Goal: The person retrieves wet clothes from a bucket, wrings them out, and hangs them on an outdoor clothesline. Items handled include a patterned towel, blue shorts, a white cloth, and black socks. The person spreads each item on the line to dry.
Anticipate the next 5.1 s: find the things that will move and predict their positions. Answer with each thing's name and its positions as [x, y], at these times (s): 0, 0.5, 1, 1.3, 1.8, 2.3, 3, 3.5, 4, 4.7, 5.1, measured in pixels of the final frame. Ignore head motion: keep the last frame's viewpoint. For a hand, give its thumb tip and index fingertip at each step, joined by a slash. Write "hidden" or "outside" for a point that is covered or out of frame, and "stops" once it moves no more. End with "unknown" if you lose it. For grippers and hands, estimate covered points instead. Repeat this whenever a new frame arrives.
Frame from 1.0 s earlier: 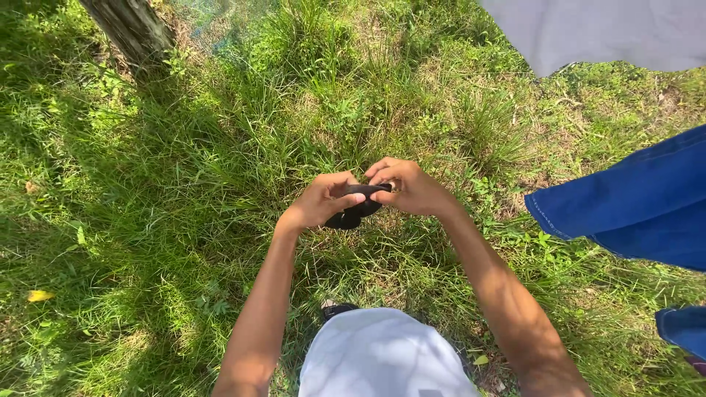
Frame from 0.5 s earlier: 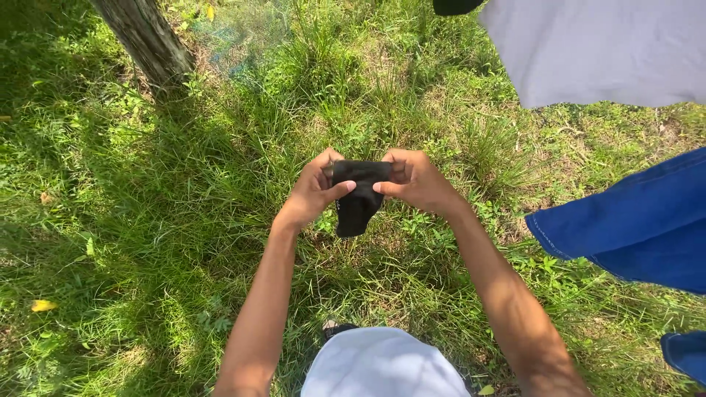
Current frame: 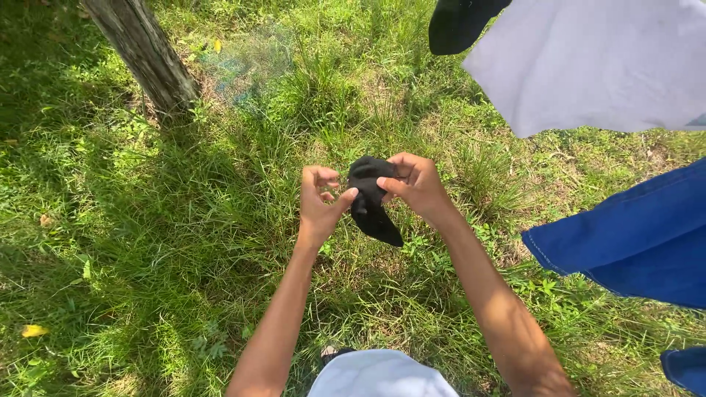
black sock: [371, 198] [358, 189] [359, 193] [363, 174] outside outside outside outside outside outside outside
left hand: [353, 191]/[329, 174] [347, 172]/[347, 174] [346, 156]/[350, 154] [373, 160]/[347, 125] outside outside outside outside outside outside outside
right hand: [378, 180]/[380, 170] [375, 178]/[399, 139] [375, 163]/[377, 166] [396, 149]/[395, 147] outside outside outside outside outside outside/[432, 9] outside

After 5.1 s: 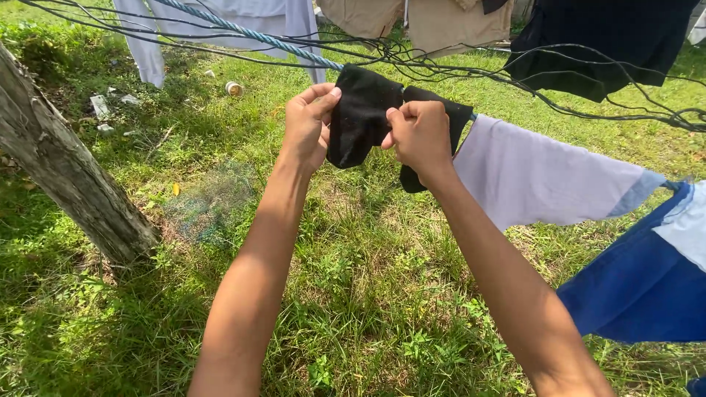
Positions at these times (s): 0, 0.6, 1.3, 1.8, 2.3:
black sock: [360, 115] [361, 121] [361, 126] [366, 133] [369, 116]
left hand: [340, 92]/[338, 88] [335, 79]/[333, 86] [363, 102]/[367, 75] [335, 115]/[333, 75] [426, 169]/[437, 152]
right hand: [392, 115]/[386, 127] [395, 123]/[390, 136] [376, 102]/[382, 95] [381, 130]/[388, 108] [490, 176]/[507, 144]

